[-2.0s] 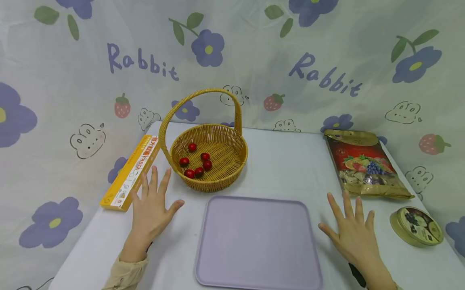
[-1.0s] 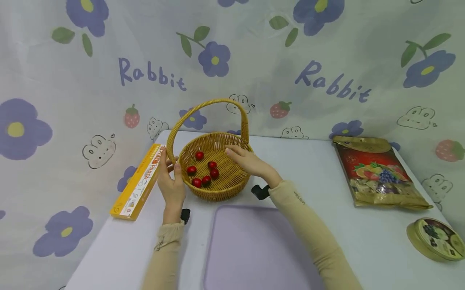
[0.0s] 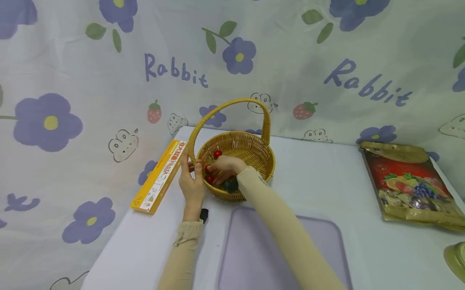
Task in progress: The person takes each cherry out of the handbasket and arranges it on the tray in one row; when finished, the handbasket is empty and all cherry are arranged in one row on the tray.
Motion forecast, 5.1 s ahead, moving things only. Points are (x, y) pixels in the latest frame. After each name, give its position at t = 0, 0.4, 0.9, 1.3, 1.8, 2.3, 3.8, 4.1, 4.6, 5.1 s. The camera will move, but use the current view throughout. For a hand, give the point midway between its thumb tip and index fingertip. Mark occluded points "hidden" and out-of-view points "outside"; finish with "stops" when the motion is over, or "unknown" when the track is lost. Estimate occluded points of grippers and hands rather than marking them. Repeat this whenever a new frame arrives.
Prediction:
red cherry: (210, 178) (210, 177) (214, 172) (233, 173) (243, 216) (241, 218) (250, 217) stops
right hand: (203, 171) (202, 173) (203, 169) (223, 171) (231, 219) (229, 226) (237, 190) (230, 151) (212, 147) (205, 151)

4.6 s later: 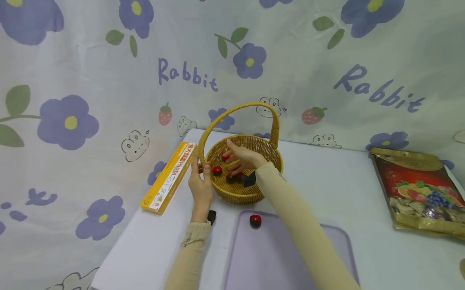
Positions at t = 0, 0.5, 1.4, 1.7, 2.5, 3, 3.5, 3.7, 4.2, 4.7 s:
red cherry: (217, 171) (216, 168) (213, 162) (214, 163) (244, 141) (270, 167) (272, 207) (273, 216) (272, 223) (272, 223)
right hand: (220, 149) (214, 153) (206, 163) (206, 165) (239, 139) (264, 167) (265, 211) (267, 220) (265, 229) (267, 227)

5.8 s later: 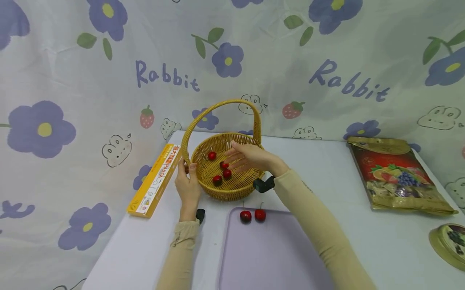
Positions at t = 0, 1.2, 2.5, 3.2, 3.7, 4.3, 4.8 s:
red cherry: (217, 180) (208, 181) (202, 166) (252, 135) (277, 162) (278, 212) (273, 214)
right hand: (223, 151) (200, 165) (197, 167) (249, 133) (273, 161) (271, 217) (265, 219)

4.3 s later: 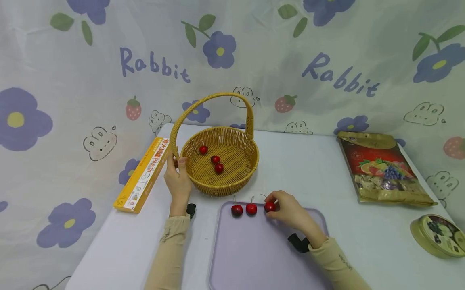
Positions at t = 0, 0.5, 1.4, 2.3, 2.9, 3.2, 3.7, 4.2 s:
red cherry: (219, 168) (219, 168) (219, 168) (219, 168) (208, 173) (201, 179) (200, 177) (217, 157)
right hand: (263, 212) (256, 213) (261, 190) (217, 144) (202, 160) (195, 171) (193, 177) (212, 155)

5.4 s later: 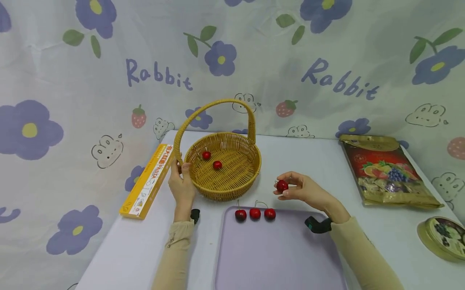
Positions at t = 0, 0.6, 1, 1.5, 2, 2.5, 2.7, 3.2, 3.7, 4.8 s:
red cherry: (282, 186) (286, 215) (281, 216) stops
red cherry: (206, 155) (206, 155) (206, 155) (206, 155) (206, 155) (206, 155) (206, 155) (206, 155) (206, 155) (212, 144)
right hand: (276, 189) (281, 220) (279, 221) (278, 220) (280, 203) (253, 162) (237, 144) (216, 135) (212, 140) (209, 139)

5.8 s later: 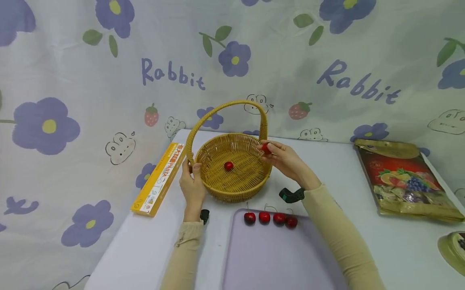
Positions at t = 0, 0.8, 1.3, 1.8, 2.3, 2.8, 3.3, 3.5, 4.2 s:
red cherry: (266, 148) (309, 194) (307, 213) (306, 222) stops
red cherry: (229, 166) (229, 166) (229, 166) (229, 166) (229, 166) (229, 166) (229, 166) (224, 167) (210, 177)
right hand: (259, 143) (301, 195) (302, 216) (299, 227) (303, 213) (270, 168) (230, 148) (225, 149) (199, 178)

